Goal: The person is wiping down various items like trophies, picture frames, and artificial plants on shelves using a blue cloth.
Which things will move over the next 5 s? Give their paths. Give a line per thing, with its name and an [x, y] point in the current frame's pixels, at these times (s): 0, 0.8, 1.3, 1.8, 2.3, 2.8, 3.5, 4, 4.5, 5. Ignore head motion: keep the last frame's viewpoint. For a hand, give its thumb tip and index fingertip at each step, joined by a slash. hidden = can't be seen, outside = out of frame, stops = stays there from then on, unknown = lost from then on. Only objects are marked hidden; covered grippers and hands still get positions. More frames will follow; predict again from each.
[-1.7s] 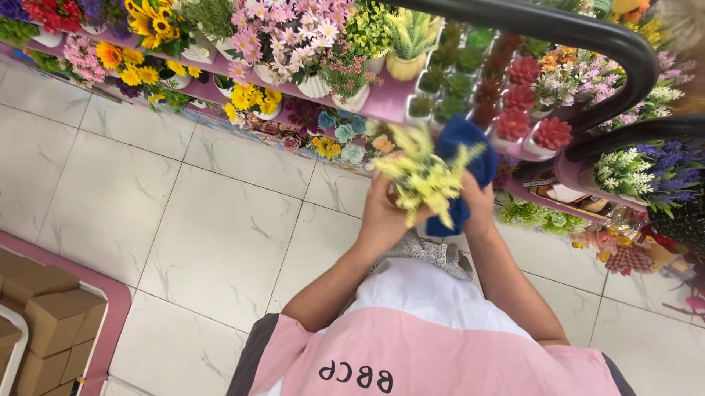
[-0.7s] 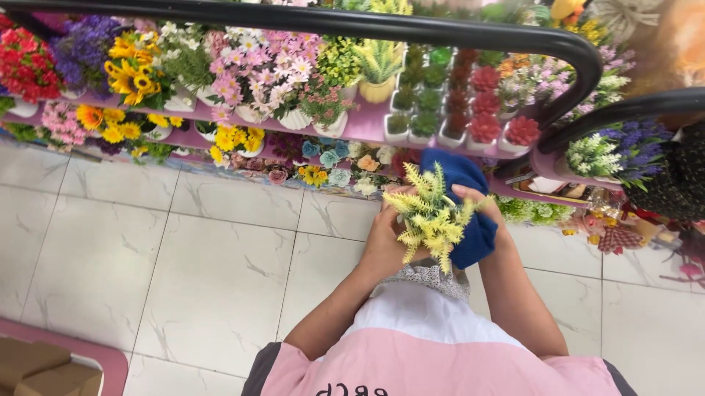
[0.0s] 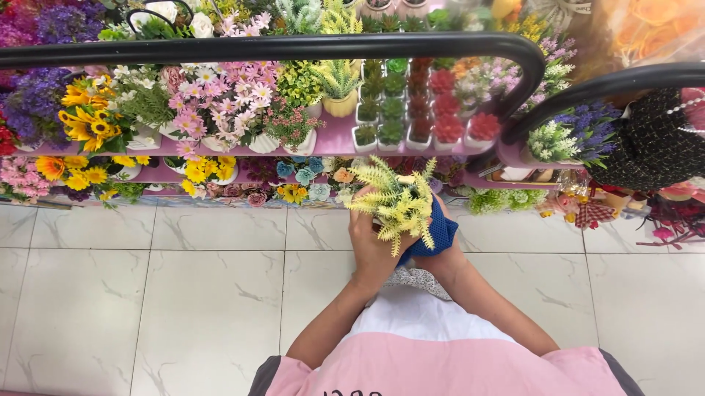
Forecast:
yellow-green artificial plant in a yellow pot: [397, 205] [398, 201] [395, 199] [332, 156] [329, 136] [330, 129] stops
blue cloth: [434, 232] [443, 211] [441, 198] [441, 210] [446, 216] [437, 224] [421, 230] [397, 231] [426, 237] [459, 247]
left hand: [425, 225]/[387, 191] [426, 225]/[405, 204] [414, 222]/[392, 202] [356, 165]/[329, 163] [355, 142]/[312, 144] [354, 132]/[316, 139] [356, 145]/[312, 139] [364, 188]/[326, 185] [382, 223]/[361, 220] [446, 265]/[413, 253]
right hand: [429, 194]/[405, 184] [442, 198]/[420, 187] [427, 190]/[425, 178] [432, 199]/[428, 192] [435, 207]/[430, 203] [427, 215]/[422, 209] [410, 219]/[407, 214] [396, 213]/[387, 213] [427, 223]/[432, 215] [479, 237]/[473, 228]

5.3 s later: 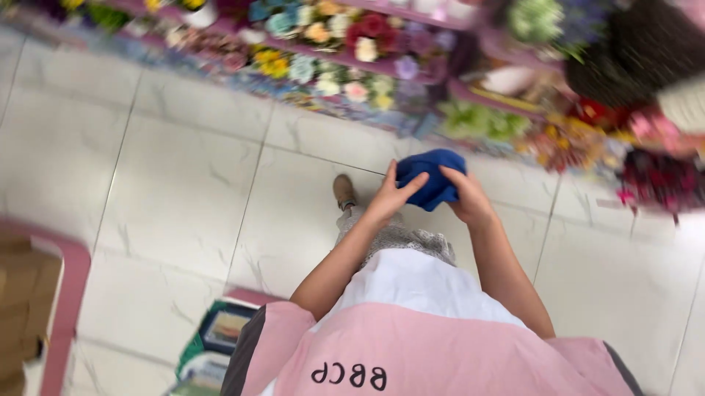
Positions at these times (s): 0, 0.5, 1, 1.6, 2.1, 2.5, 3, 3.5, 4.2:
blue cloth: [430, 177] [505, 234] [548, 294] [613, 327] outside outside outside outside outside
left hand: [423, 177]/[397, 161] [506, 223]/[508, 223] [562, 286]/[564, 285] [603, 315]/[599, 309] outside outside outside outside outside
right hand: [445, 168]/[438, 161] [528, 226]/[514, 218] [570, 313]/[564, 277] [640, 359]/[666, 349] outside outside outside outside outside

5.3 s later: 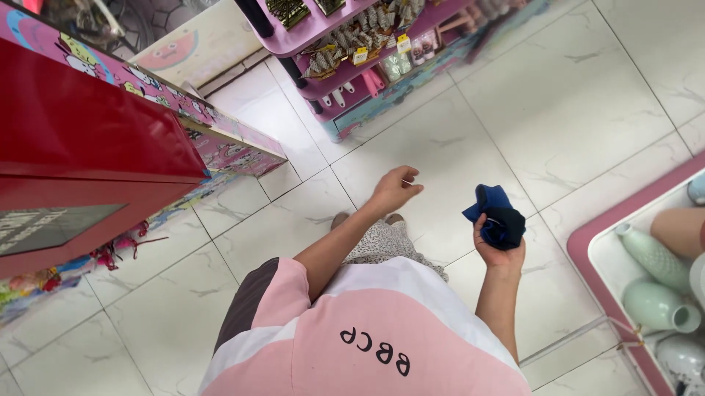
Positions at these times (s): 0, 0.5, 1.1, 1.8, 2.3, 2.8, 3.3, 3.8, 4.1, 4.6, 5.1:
blue cloth: [496, 216] [492, 168] [492, 89] [474, 71] outside outside outside outside outside outside outside
bronze triumphal arch model: [328, 4] [328, 4] outside outside [350, 27] [399, 14] [439, 9] [462, 15] [479, 1] outside outside
left hand: [421, 188]/[416, 174] [354, 65]/[336, 56] outside outside [366, 24]/[348, 10] [426, 11]/outside [463, 12]/outside [479, 15]/outside [494, 5]/outside [503, 2]/outside outside
right hand: [511, 221]/[500, 209] [509, 167]/[496, 158] [509, 83]/[495, 79] [489, 63]/[477, 64] [420, 2]/outside outside [462, 7]/outside outside outside outside outside

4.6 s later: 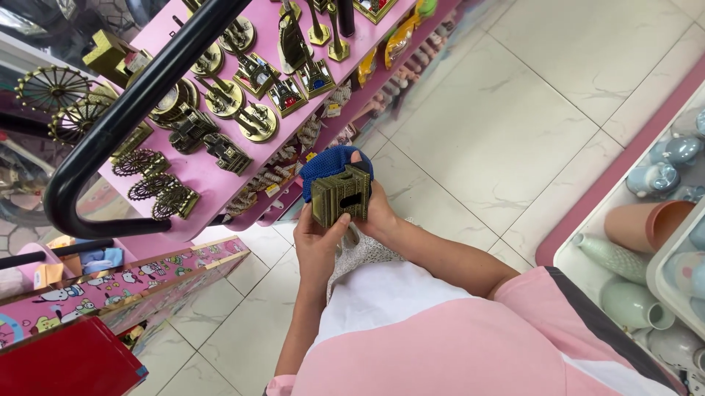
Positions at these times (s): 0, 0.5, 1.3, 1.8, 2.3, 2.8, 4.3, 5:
blue cloth: [336, 166] [358, 149] [374, 158] [422, 168] [519, 175] [619, 144] outside outside
bronze triumphal arch model: [340, 197] [309, 198] [209, 178] [210, 174] [215, 184] [215, 184] hidden hidden
left hand: [344, 215]/[332, 194] [314, 215]/[299, 192] [225, 182]/[206, 182] [233, 178]/[199, 184] [425, 193]/[422, 174] [560, 133]/[557, 123] outside outside
right hand: [362, 157]/[333, 168] [380, 138]/[356, 137] [393, 147]/[378, 148] [441, 158]/[425, 157] [522, 165]/[509, 169] [626, 140]/[615, 143] outside outside

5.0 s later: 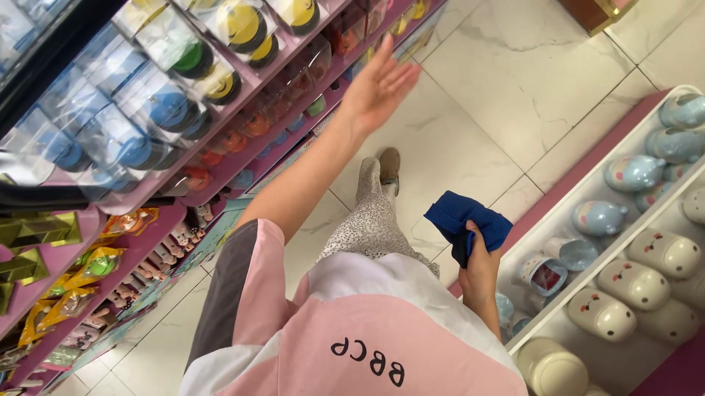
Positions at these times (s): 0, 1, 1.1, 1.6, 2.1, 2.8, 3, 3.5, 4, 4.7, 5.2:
blue cloth: [467, 224] [498, 30] [493, 23] outside outside outside outside outside outside outside outside
left hand: [383, 43]/[398, 60] outside outside outside outside outside outside outside outside outside outside
right hand: [473, 223]/[477, 216] [500, 25]/[500, 23] [497, 18]/[497, 16] outside outside outside outside outside outside outside outside

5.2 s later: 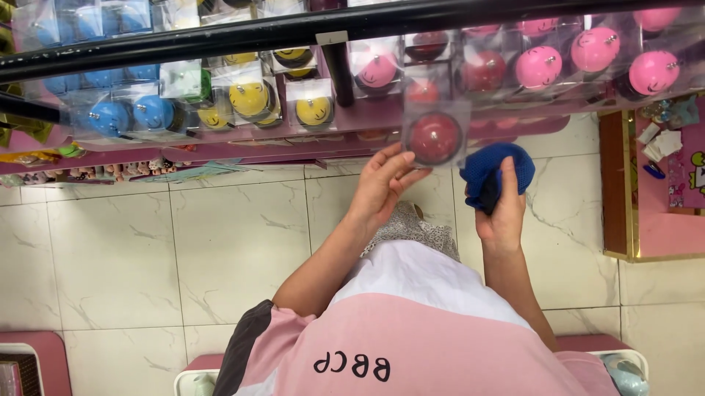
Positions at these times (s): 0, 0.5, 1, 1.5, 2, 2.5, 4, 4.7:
blue cloth: [496, 175] [502, 193] [499, 197] [500, 199] [510, 200] [544, 206] [550, 193] [546, 196]
dark red round toy in a clear box: [434, 136] [434, 103] [433, 89] stops
left hand: [410, 158]/[413, 145] [415, 124]/[407, 114] [414, 103]/[412, 107] [401, 91]/[407, 95] [442, 112]/[447, 122] [480, 82]/[488, 89] [494, 105]/[511, 31] [479, 86]/[503, 36]
right hand: [510, 161]/[495, 157] [514, 183]/[504, 177] [511, 187]/[499, 182] [511, 188]/[501, 185] [522, 190]/[513, 184] [556, 196]/[541, 192] [562, 184]/[546, 179] [558, 186]/[541, 182]

